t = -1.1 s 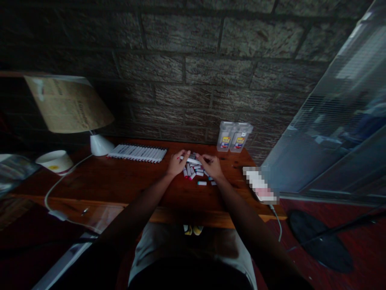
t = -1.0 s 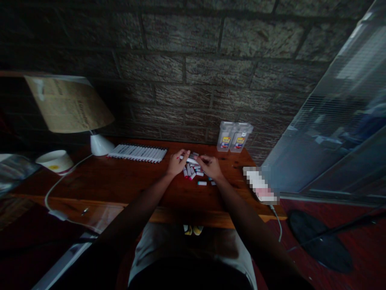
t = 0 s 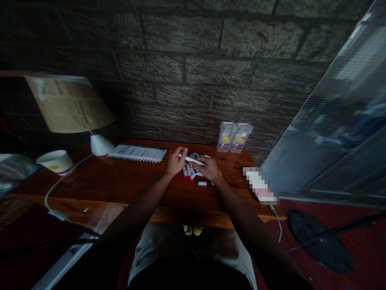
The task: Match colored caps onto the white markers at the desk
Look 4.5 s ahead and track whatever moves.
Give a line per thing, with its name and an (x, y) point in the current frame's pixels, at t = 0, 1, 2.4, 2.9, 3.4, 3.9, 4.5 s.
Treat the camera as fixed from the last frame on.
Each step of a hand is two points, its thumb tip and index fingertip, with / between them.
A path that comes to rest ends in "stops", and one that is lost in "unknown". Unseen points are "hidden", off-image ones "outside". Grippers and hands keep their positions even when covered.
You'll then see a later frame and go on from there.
white marker with yellow-tipped cap: (191, 160) (192, 152) (188, 149) stops
left hand: (186, 150)/(187, 152) (184, 149)/(185, 148) (182, 145)/(178, 146) (182, 145)/(178, 145) (182, 146)/(177, 144) (181, 145)/(178, 141) (182, 145)/(180, 140)
right hand: (191, 162)/(192, 164) (201, 152)/(199, 155) (199, 155)/(200, 153) (198, 156)/(200, 153) (201, 153)/(201, 152) (201, 151)/(200, 157) (200, 152)/(199, 160)

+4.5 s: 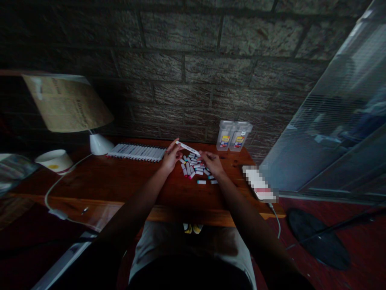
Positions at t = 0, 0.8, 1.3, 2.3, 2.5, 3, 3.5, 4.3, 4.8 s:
left hand: (181, 144)/(179, 139) (182, 144)/(181, 139) (181, 143)/(179, 146) (183, 146)/(183, 143) (183, 146)/(182, 143) (182, 146)/(182, 143) (183, 147)/(182, 140) (183, 145)/(188, 144) (182, 144)/(188, 145)
right hand: (199, 151)/(198, 158) (200, 150)/(199, 163) (197, 153)/(198, 162) (197, 153)/(196, 156) (197, 154)/(196, 155) (199, 152)/(197, 161) (200, 151)/(198, 162) (194, 156)/(194, 161) (194, 157)/(193, 160)

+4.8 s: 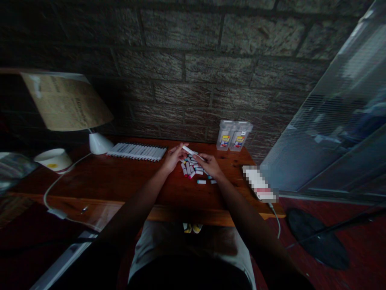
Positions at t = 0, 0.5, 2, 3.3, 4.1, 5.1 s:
white marker with yellow-tipped cap: (193, 153) (192, 153) (194, 153) (189, 162) (192, 157) (195, 156)
left hand: (182, 144)/(188, 145) (183, 143)/(188, 147) (182, 144)/(188, 147) (181, 141)/(188, 148) (184, 143)/(187, 150) (188, 149)/(186, 153)
right hand: (194, 156)/(193, 160) (194, 157)/(193, 159) (194, 156)/(193, 162) (188, 166)/(189, 166) (192, 159)/(193, 163) (192, 158)/(192, 162)

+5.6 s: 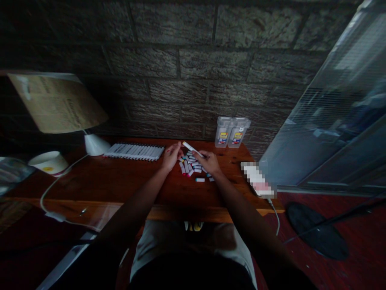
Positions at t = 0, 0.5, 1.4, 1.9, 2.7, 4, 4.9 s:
white marker with yellow-tipped cap: (194, 150) (194, 150) (194, 153) (194, 150) (191, 154) (186, 146) (188, 148)
left hand: (181, 143)/(184, 147) (186, 150)/(185, 142) (185, 150)/(187, 147) (184, 147)/(186, 148) (185, 148)/(184, 151) (178, 142)/(175, 138) (175, 139)/(177, 137)
right hand: (193, 152)/(193, 158) (194, 152)/(195, 159) (194, 153)/(197, 162) (194, 152)/(195, 160) (205, 143)/(196, 153) (198, 148)/(198, 150) (199, 148)/(197, 155)

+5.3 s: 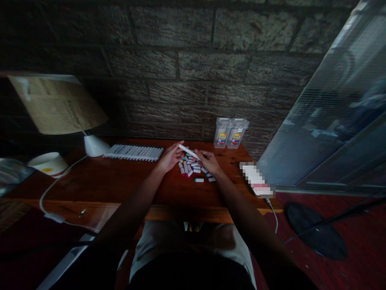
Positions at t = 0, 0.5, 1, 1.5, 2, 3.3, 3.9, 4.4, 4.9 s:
white marker with yellow-tipped cap: (190, 152) (186, 161) (189, 163) (192, 163) (192, 165) (193, 156) (195, 149) (184, 149) (174, 148)
left hand: (180, 144)/(183, 142) (176, 143)/(182, 147) (181, 142)/(189, 151) (182, 143)/(192, 156) (183, 143)/(188, 161) (182, 145)/(187, 152) (182, 144)/(186, 150) (180, 142)/(179, 152) (167, 139)/(170, 148)
right hand: (196, 150)/(193, 158) (188, 160)/(189, 163) (196, 148)/(192, 155) (205, 143)/(194, 151) (202, 146)/(193, 151) (190, 157)/(188, 160) (195, 150)/(195, 159) (195, 153)/(192, 150) (194, 160)/(194, 161)

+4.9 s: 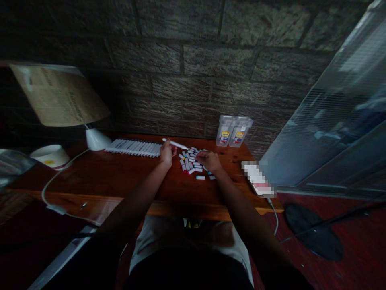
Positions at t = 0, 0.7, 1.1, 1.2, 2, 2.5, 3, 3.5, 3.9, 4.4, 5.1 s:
white marker with yellow-tipped cap: (176, 144) (181, 146) (183, 145) (183, 147) (183, 146) (186, 145) (193, 150) (198, 147) (199, 148) (194, 153) (190, 146)
left hand: (169, 136)/(172, 145) (176, 140)/(178, 147) (177, 140)/(179, 147) (176, 140)/(178, 146) (176, 140)/(177, 145) (183, 141)/(183, 146) (192, 148)/(191, 151) (183, 140)/(186, 145) (183, 140)/(185, 145) (186, 141)/(187, 145) (181, 139)/(179, 144)
right hand: (196, 158)/(196, 158) (218, 167)/(216, 168) (202, 158)/(199, 150) (199, 157)/(197, 148) (198, 154)/(199, 147) (199, 151)/(199, 149) (193, 155)/(191, 155) (199, 148)/(198, 155) (198, 148)/(199, 157) (195, 151)/(194, 155) (198, 150)/(198, 145)

